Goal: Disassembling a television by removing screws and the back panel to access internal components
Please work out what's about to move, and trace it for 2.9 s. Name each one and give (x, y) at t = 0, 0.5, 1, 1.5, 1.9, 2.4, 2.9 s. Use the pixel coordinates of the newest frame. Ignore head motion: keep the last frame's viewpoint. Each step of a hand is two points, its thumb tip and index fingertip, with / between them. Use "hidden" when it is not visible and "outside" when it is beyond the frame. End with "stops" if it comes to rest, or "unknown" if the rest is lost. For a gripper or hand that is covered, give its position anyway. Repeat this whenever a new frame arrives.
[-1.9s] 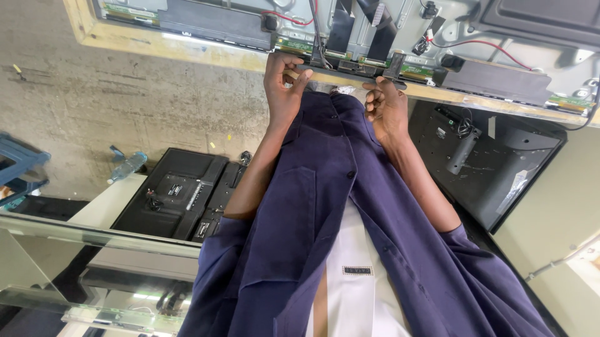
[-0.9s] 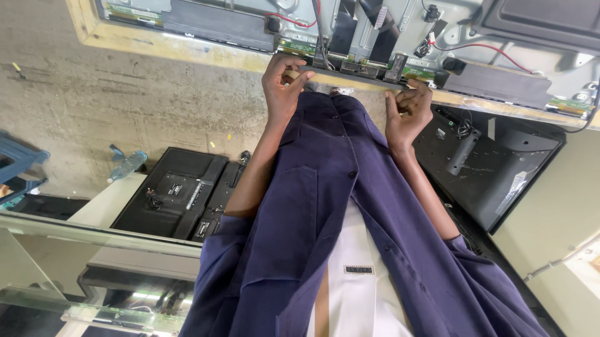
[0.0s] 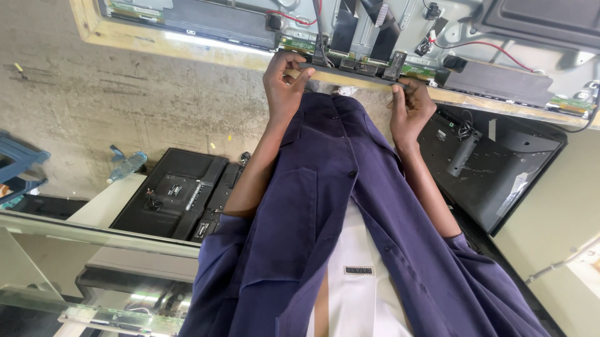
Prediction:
black plastic bracket strip: (352, 75) (352, 75) (353, 76) (353, 76) (355, 79) (357, 90) (357, 90)
left hand: (312, 67)/(305, 64) (312, 70)/(305, 65) (312, 72)/(305, 64) (312, 69)/(306, 67) (313, 71)/(307, 68) (306, 83)/(294, 80) (302, 147)/(298, 137)
right hand: (396, 85)/(400, 83) (397, 87)/(398, 86) (396, 88)/(397, 88) (394, 87)/(397, 86) (394, 88)/(398, 85) (404, 96)/(409, 82) (405, 110)/(405, 107)

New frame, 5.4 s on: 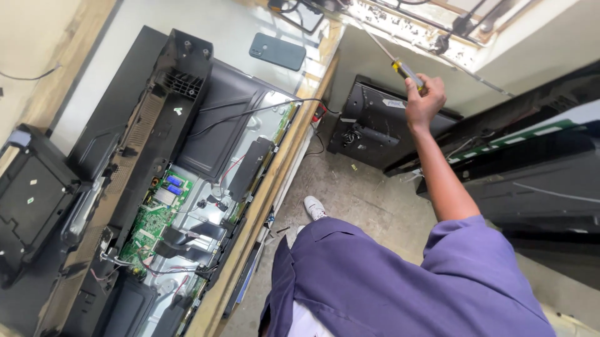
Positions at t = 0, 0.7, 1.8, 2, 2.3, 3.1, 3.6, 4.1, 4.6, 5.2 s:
long screwdriver with yellow and black handle: (392, 60) (288, 245) (414, 19) (410, 24) (399, 31) (332, 54) (313, 74) (196, 256) (265, 253) (186, 291)
left hand: outside/(291, 334) (334, 228)/(350, 227) (368, 118)/(373, 131) (367, 121)/(374, 133) (362, 124)/(369, 137) (326, 138)/(339, 148) (340, 144)/(328, 137) (271, 251)/(274, 253) (213, 335)/(215, 332) (213, 308)/(213, 300)
right hand: (406, 80)/(413, 77) (351, 220)/(350, 236) (460, 66)/(457, 73) (460, 67)/(458, 73) (460, 66)/(461, 72) (429, 70)/(428, 70) (346, 129)/(345, 131) (272, 225)/(267, 216) (278, 220)/(280, 219) (219, 257)/(224, 247)

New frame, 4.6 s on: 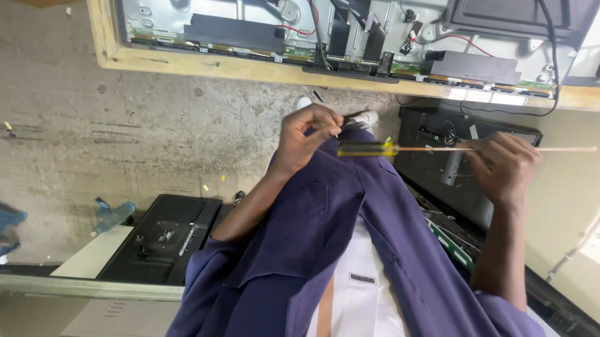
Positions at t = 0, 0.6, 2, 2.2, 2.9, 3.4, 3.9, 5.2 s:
long screwdriver with yellow and black handle: (441, 149) (478, 122) (496, 68) (494, 67) (474, 57) (424, 57) (441, 72) (433, 58)
left hand: (342, 130)/(339, 128) (350, 108)/(353, 101) (348, 87)/(344, 88) (345, 82)/(345, 83) (344, 81)/(344, 84) (343, 81)/(343, 83) (344, 81)/(343, 85) (330, 73)/(337, 83)
right hand: (466, 143)/(468, 146) (480, 119)/(487, 117) (434, 67)/(449, 69) (408, 61)/(417, 64) (385, 57)/(391, 59) (356, 58)/(365, 59) (362, 52)/(388, 73) (539, 107)/(495, 40)

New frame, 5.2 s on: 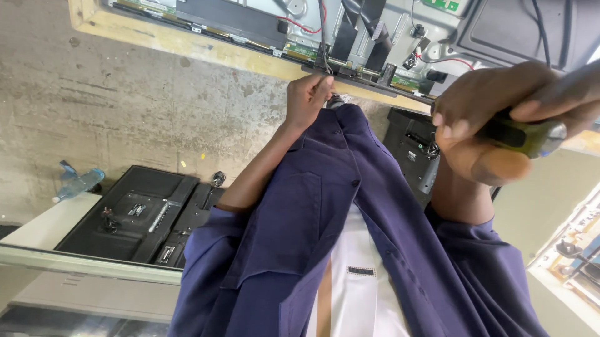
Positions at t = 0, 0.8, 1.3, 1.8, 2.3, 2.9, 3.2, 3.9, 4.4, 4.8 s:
long screwdriver with yellow and black handle: (445, 112) (433, 117) (436, 111) (438, 102) (436, 101) (427, 106) (428, 108) (424, 111) (425, 105) (413, 110)
left hand: (332, 80)/(337, 90) (340, 83)/(348, 87) (339, 83)/(347, 87) (340, 83)/(346, 88) (340, 85)/(346, 90) stops
right hand: (539, 187)/(511, 113) (513, 159)/(517, 110) (560, 144)/(496, 126) (558, 142)/(506, 120) (517, 135)/(522, 103) (548, 166)/(491, 131) (495, 165)/(523, 117) (507, 171)/(517, 128) (484, 154)/(507, 96) (407, 131)/(448, 101)

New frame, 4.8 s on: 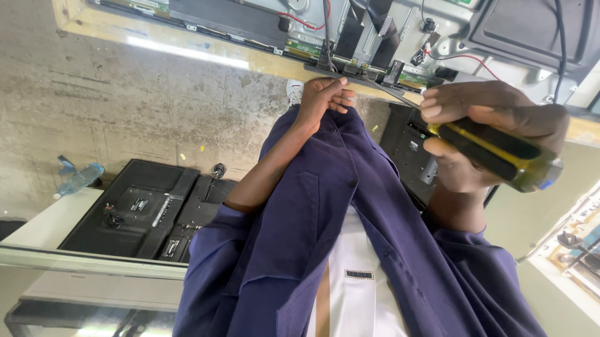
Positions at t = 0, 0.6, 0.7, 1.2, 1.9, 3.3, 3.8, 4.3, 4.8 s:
long screwdriver with yellow and black handle: (435, 119) (447, 120) (448, 120) (469, 126) (468, 126) (469, 129) (468, 132) (471, 130) (483, 122)
left hand: (346, 80)/(351, 84) (345, 81)/(350, 84) (344, 81)/(350, 84) (342, 77)/(339, 94) (326, 46)/(320, 44) (309, 70)/(310, 68) stops
right hand: (427, 141)/(476, 111) (593, 197)/(498, 149) (578, 199)/(516, 139) (559, 172)/(560, 134) (589, 199)/(543, 142) (564, 193)/(533, 147) outside/(528, 153) outside/(529, 152) outside/(569, 129)

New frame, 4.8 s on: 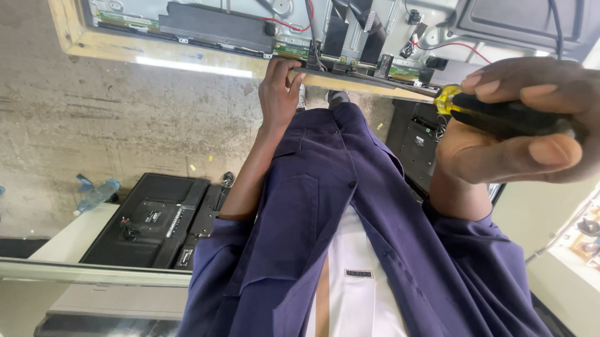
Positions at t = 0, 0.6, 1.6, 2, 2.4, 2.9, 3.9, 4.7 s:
long screwdriver with yellow and black handle: (447, 98) (479, 184) (539, 299) (540, 316) (536, 315) (539, 315) (559, 309) (592, 283)
left hand: (303, 72)/(299, 67) (347, 145)/(352, 129) (507, 188)/(510, 185) (534, 222)/(555, 226) (542, 218)/(557, 223) (546, 216)/(558, 220) (559, 226)/(565, 225) (581, 181)/(570, 181)
right hand: (569, 150)/(536, 96) outside/(571, 229) (547, 270)/(543, 263) (556, 301)/(551, 293) (552, 301)/(548, 293) (558, 299)/(554, 292) (576, 295)/(574, 288) (598, 270)/(585, 262)

